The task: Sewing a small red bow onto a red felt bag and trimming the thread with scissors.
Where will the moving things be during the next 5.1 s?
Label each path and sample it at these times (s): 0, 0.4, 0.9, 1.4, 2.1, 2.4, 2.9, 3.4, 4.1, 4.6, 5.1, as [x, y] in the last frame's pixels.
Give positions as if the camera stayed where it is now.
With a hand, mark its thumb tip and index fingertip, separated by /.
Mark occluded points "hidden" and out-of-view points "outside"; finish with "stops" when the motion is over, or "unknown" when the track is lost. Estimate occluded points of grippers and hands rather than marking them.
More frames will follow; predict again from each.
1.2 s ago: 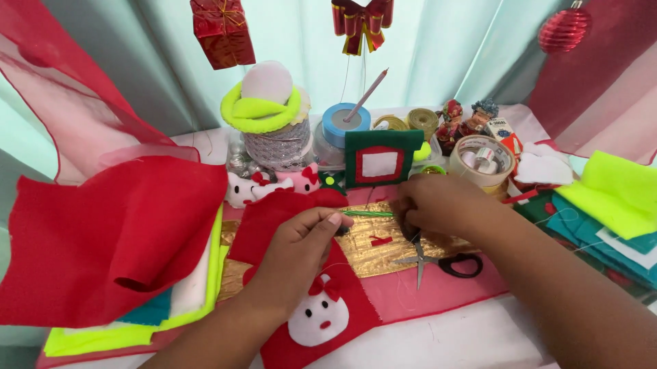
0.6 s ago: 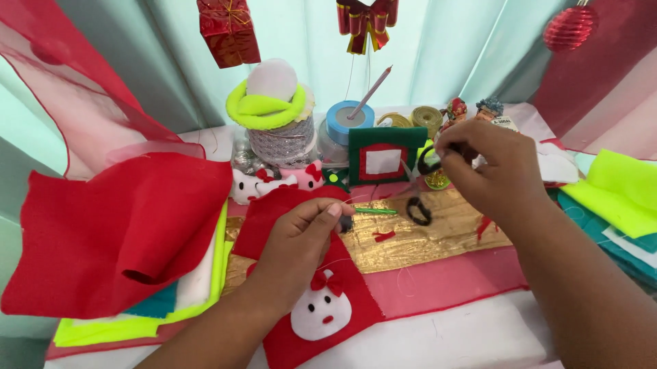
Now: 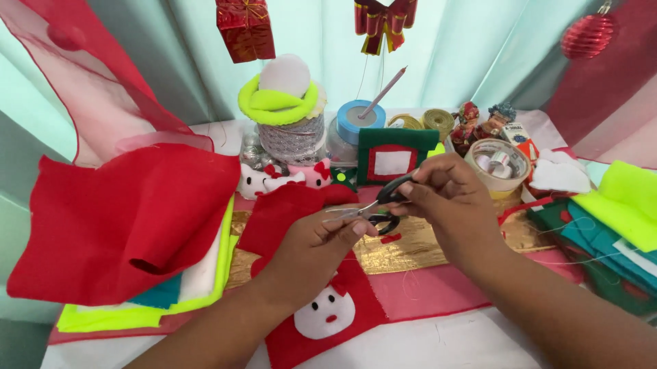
black-handled scissors: [368, 209] [343, 207] [381, 193] [359, 222] [364, 214] [390, 184] [391, 199] [378, 205] [380, 210] stops
sewing needle: hidden hidden hidden hidden hidden hidden hidden hidden hidden [390, 197] [381, 218]
thin black thread: hidden hidden [352, 193] [334, 181] [337, 187] hidden hidden hidden hidden hidden [382, 237]
left hand: [363, 222]/[378, 231] [351, 210]/[367, 214] [327, 197]/[345, 197] [317, 186]/[334, 183] [323, 189]/[340, 190] [324, 190]/[341, 191] [327, 196]/[350, 195] [331, 200]/[353, 201] [334, 200]/[353, 201] [345, 204]/[358, 209] [372, 235]/[386, 245]
right hand: [406, 187]/[416, 181] [368, 233]/[370, 205] [378, 230]/[393, 219] [372, 238]/[377, 269] [365, 227]/[379, 256] [408, 205]/[418, 205] [409, 210]/[405, 197] [396, 191]/[389, 184] [390, 198]/[383, 192] [398, 187]/[391, 185] [394, 195]/[389, 192]

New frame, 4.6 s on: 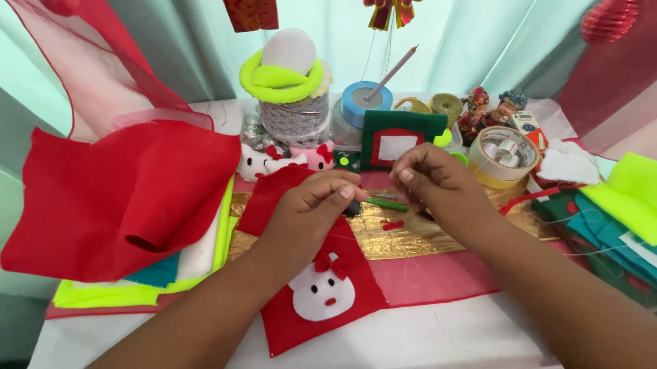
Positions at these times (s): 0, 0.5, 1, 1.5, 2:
sewing needle: [396, 184] [386, 205] [416, 151] [379, 197] [382, 201]
left hand: [351, 189]/[364, 195] [378, 222]/[391, 232] [371, 215]/[386, 227] stops
right hand: [405, 174]/[398, 172] [401, 182]/[396, 179] [426, 153]/[421, 149] [392, 196]/[379, 186] [396, 189]/[391, 185]

